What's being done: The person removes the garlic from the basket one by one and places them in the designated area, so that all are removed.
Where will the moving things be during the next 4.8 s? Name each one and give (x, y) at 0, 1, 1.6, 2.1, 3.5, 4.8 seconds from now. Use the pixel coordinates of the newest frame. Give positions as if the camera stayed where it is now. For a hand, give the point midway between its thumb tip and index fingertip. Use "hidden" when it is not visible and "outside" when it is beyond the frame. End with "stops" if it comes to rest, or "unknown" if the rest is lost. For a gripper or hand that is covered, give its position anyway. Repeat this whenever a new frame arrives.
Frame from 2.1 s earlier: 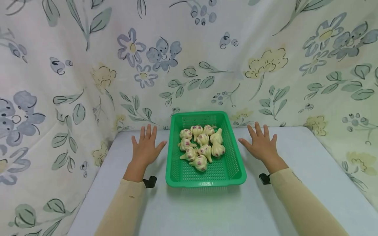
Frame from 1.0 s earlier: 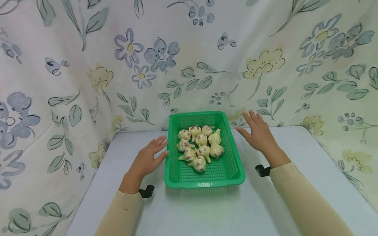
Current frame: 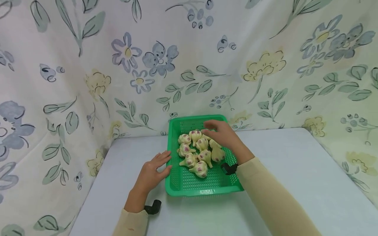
white garlic bulb with purple marks: (202, 144) (199, 145) (198, 146) (195, 140) (199, 128) (247, 121)
right hand: (202, 127) (198, 142) (195, 145) (192, 140) (195, 127) (249, 120)

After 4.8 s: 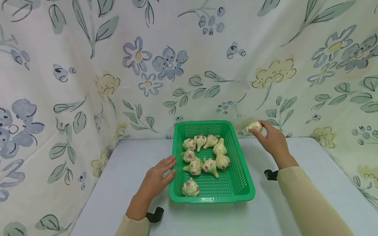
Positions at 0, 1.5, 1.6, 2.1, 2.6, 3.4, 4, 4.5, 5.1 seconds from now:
white garlic bulb with purple marks: (255, 127) (250, 143) stops
right hand: (256, 126) (252, 140) (252, 140) (251, 139) (250, 140) (252, 141) (249, 119) (216, 111) (189, 129)

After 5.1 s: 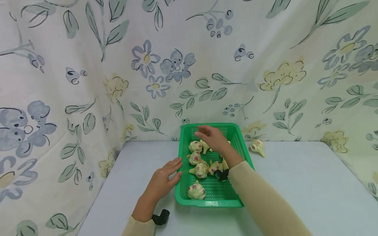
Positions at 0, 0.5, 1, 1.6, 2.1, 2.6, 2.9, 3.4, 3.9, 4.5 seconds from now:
white garlic bulb with purple marks: (195, 159) (195, 159) (195, 158) (195, 159) (195, 159) (196, 157) (196, 156) (196, 147) (198, 144) (201, 138)
right hand: (196, 131) (194, 147) (194, 153) (194, 158) (193, 158) (193, 157) (192, 155) (193, 146) (194, 144) (197, 138)

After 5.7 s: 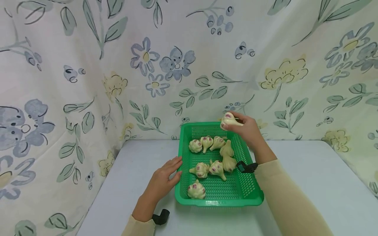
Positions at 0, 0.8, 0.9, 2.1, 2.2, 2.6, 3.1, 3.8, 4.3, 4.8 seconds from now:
white garlic bulb with purple marks: (229, 121) (264, 125) (267, 129) (273, 145) stops
right hand: (227, 118) (264, 123) (266, 126) (275, 142) stops

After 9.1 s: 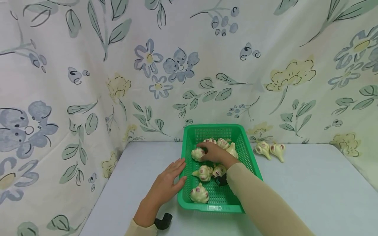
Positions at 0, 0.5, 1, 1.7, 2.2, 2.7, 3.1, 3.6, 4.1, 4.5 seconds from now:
white garlic bulb with purple marks: (198, 154) (198, 156) (199, 156) (200, 153) (201, 151) (201, 147) (202, 144) (204, 140) stops
right hand: (197, 153) (196, 155) (196, 155) (196, 156) (197, 156) (198, 149) (199, 146) (201, 140) stops

